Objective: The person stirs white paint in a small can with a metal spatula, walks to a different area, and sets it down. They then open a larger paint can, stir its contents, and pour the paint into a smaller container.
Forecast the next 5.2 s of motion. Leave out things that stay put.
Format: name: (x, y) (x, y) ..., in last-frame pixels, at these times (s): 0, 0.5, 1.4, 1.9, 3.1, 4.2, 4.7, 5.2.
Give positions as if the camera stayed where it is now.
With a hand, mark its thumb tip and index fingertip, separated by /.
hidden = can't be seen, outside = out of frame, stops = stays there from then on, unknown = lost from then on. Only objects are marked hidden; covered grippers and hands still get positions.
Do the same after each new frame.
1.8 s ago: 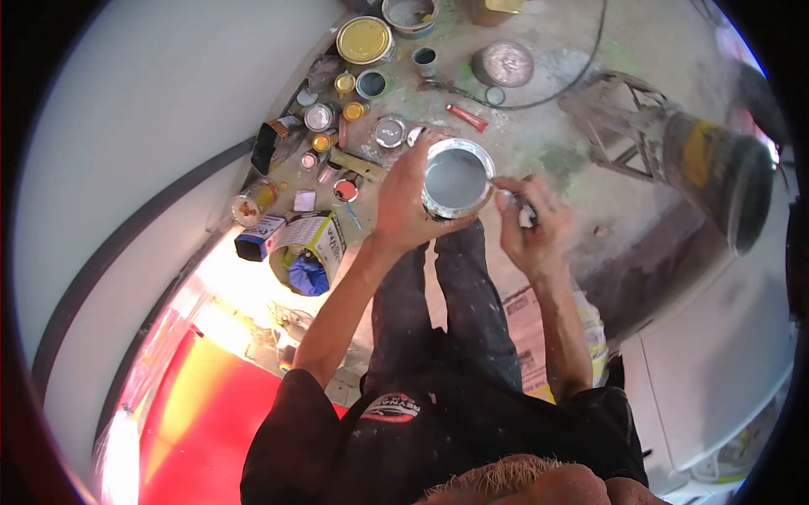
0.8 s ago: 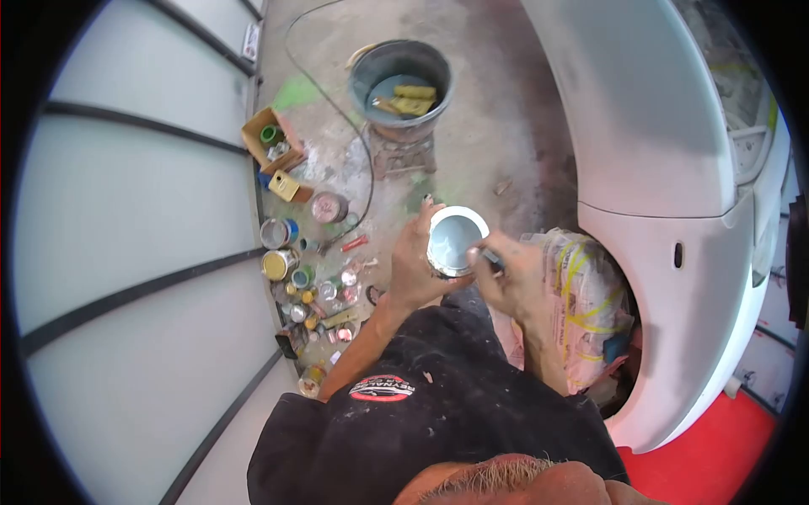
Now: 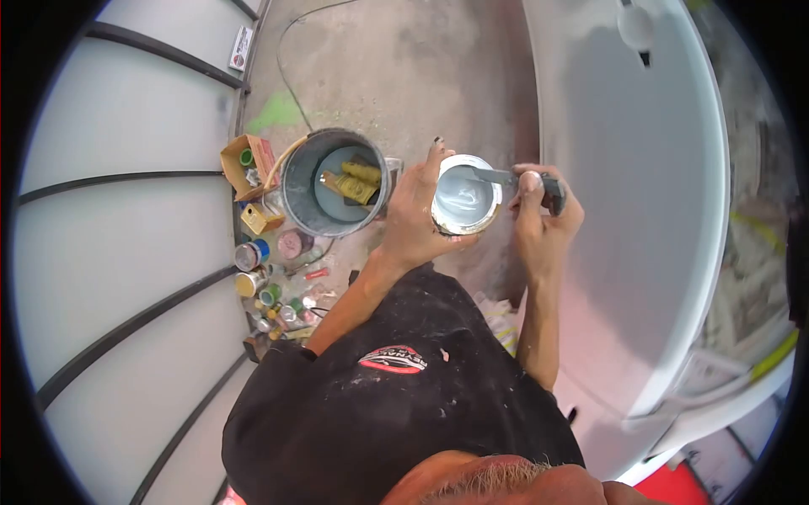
small yellow-labelled can of pale grey paint: (464, 196) outside outside hidden hidden hidden hidden hidden
metal spatula: (512, 179) outside outside hidden hidden hidden hidden hidden
left hand: (478, 223)/(439, 135) (489, 22)/outside outside unknown
right hand: (514, 167)/(511, 170) outside outside unknown

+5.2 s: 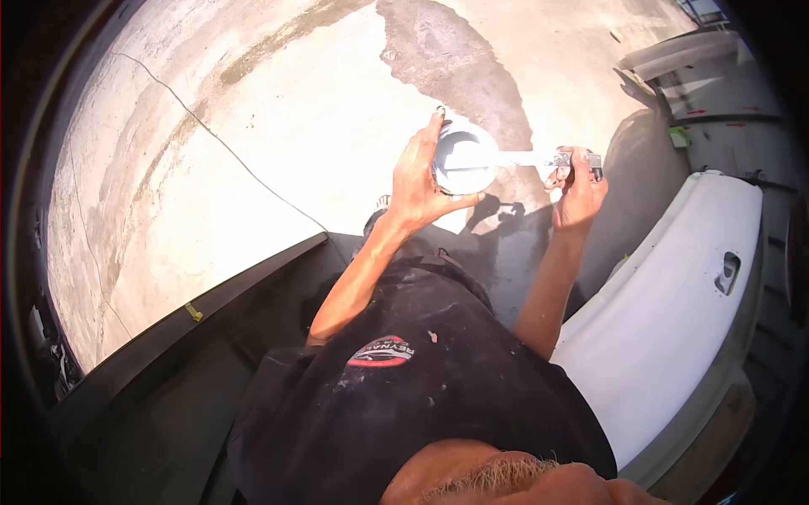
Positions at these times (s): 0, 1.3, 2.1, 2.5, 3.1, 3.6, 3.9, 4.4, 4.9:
small yellow-labelled can of pale grey paint: (463, 160) (566, 165) (605, 369) (621, 448) (684, 452) (674, 447) (656, 444) (637, 425) (638, 427)
metal spatula: (525, 159) (599, 208) (577, 406) (580, 474) (634, 470) (660, 466) (642, 462) (631, 448) (631, 447)
left hand: (480, 199)/(437, 112) (547, 211)/(580, 104) (577, 375)/(642, 356) (595, 451)/(653, 447) (685, 476)/(714, 466) (671, 435)/(677, 463) (657, 428)/(655, 462) (638, 409)/(633, 444) (639, 411)/(634, 445)
right hand: (580, 150)/(565, 147) (647, 234)/(638, 228) (569, 450)/(567, 435) outside outside (657, 490)/(653, 482) (643, 485)/(637, 477) (632, 464)/(625, 458) (632, 462)/(623, 457)

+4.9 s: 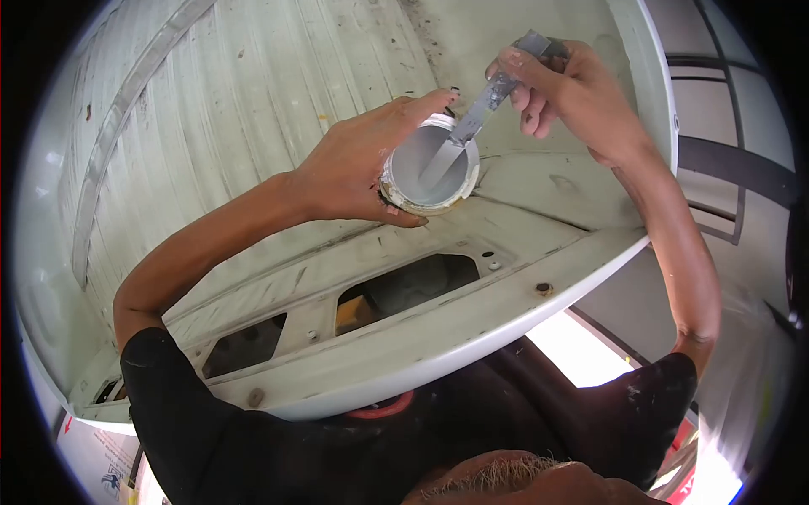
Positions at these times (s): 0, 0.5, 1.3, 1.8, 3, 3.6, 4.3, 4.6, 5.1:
small yellow-labelled can of pale grey paint: (430, 165) (434, 167) (579, 208) (670, 179) outside outside outside outside hidden
metal spatula: (478, 114) (480, 112) (675, 154) hidden outside hidden outside outside hidden
left hand: (418, 216)/(455, 98) (419, 216)/(457, 99) (518, 286)/(631, 69) unknown
right hand: (500, 56)/(499, 83) (499, 51)/(497, 83) (665, 168)/(654, 105) unknown

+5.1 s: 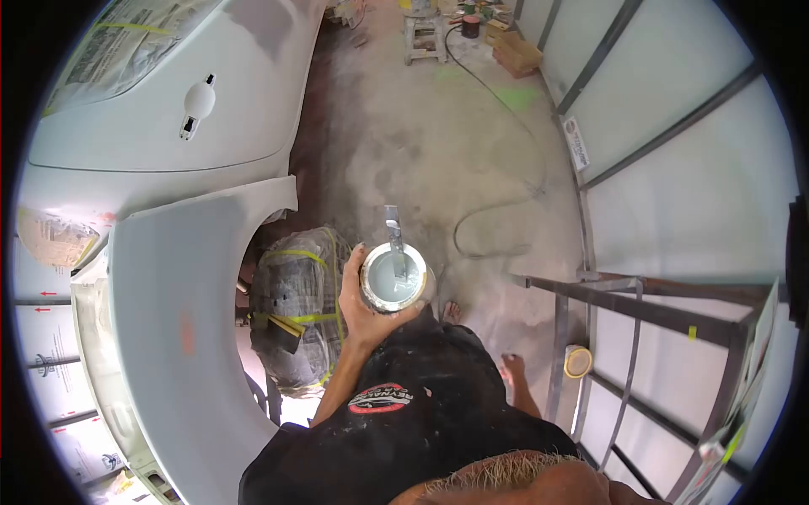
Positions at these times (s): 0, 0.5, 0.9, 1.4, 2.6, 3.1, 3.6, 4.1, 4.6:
small yellow-labelled can of pale grey paint: (396, 278) (372, 117) (350, 42) (327, 2) outside outside outside outside outside
metal spatula: (396, 240) (368, 82) (348, 18) outside outside outside outside outside outside
left hand: (418, 303)/(361, 248) (386, 110)/(347, 89) (363, 32)/(331, 21) outside outside outside outside outside outside
right hand: (502, 353)/(504, 354) (496, 166)/(496, 170) (472, 190)/(478, 199) (457, 60)/(462, 61) (388, 13)/(389, 18) outside outside outside outside

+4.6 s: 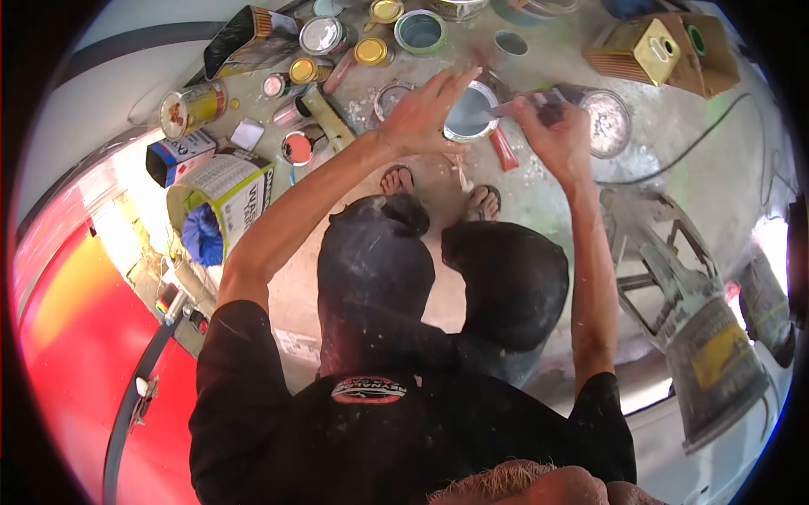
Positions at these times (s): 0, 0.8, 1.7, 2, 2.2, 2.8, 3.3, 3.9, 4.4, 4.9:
small yellow-labelled can of pale grey paint: (469, 111) (453, 78) (441, 77) stops
metal spatula: (516, 107) (495, 87) (493, 99) (505, 105) (503, 103) (466, 102) (426, 97) (463, 95) (466, 94) (464, 84)
small grey paint-stained lid: (394, 101) (394, 101) (404, 93) (403, 92) (399, 88) (385, 68) (383, 71) (382, 73) (386, 82) (402, 98)
left hand: (464, 147)/(477, 68) (456, 105)/(454, 50) (410, 130)/(391, 84) (407, 126)/(392, 85) (406, 118)/(384, 84) (379, 94)/(380, 84) (376, 93)/(378, 86) (377, 96)/(380, 92) (387, 104)/(380, 85) (410, 128)/(392, 85)
right hand: (518, 99)/(519, 101) (516, 85)/(510, 82) (520, 101)/(514, 96) (539, 113)/(532, 107) (538, 111)/(531, 105) (503, 94)/(495, 91) (430, 90)/(430, 88) (506, 87)/(492, 85) (506, 87)/(494, 84) (465, 83)/(465, 81)

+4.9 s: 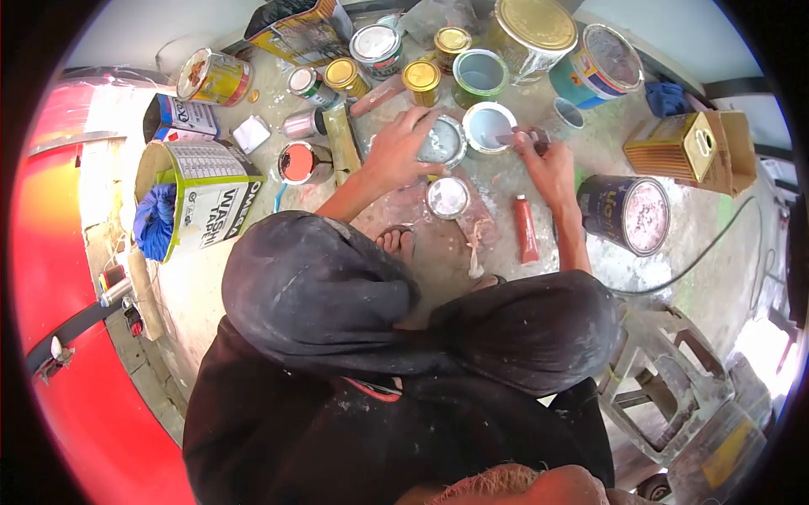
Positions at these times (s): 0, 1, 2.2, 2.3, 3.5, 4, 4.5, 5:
large gold can of white paint: (528, 40) (528, 40) (528, 40) (528, 40) (536, 20) (584, 18) (585, 128) (549, 169)
large gold lid with white underside: (536, 21) (540, 21) (663, 194) (654, 206) (650, 201) stops
left hand: (443, 172)/(439, 112) outside outside (502, 6)/outside (502, 39)/outside (556, 27)/outside (554, 202)/(537, 96) (530, 214)/(520, 159)
right hand: (522, 135)/(519, 136) (557, 56)/(566, 53) (669, 231)/(672, 233) (653, 244)/(655, 245) (525, 50)/(570, 32) (569, 46)/(620, 22) (575, 205)/(637, 139) (549, 216)/(596, 148)

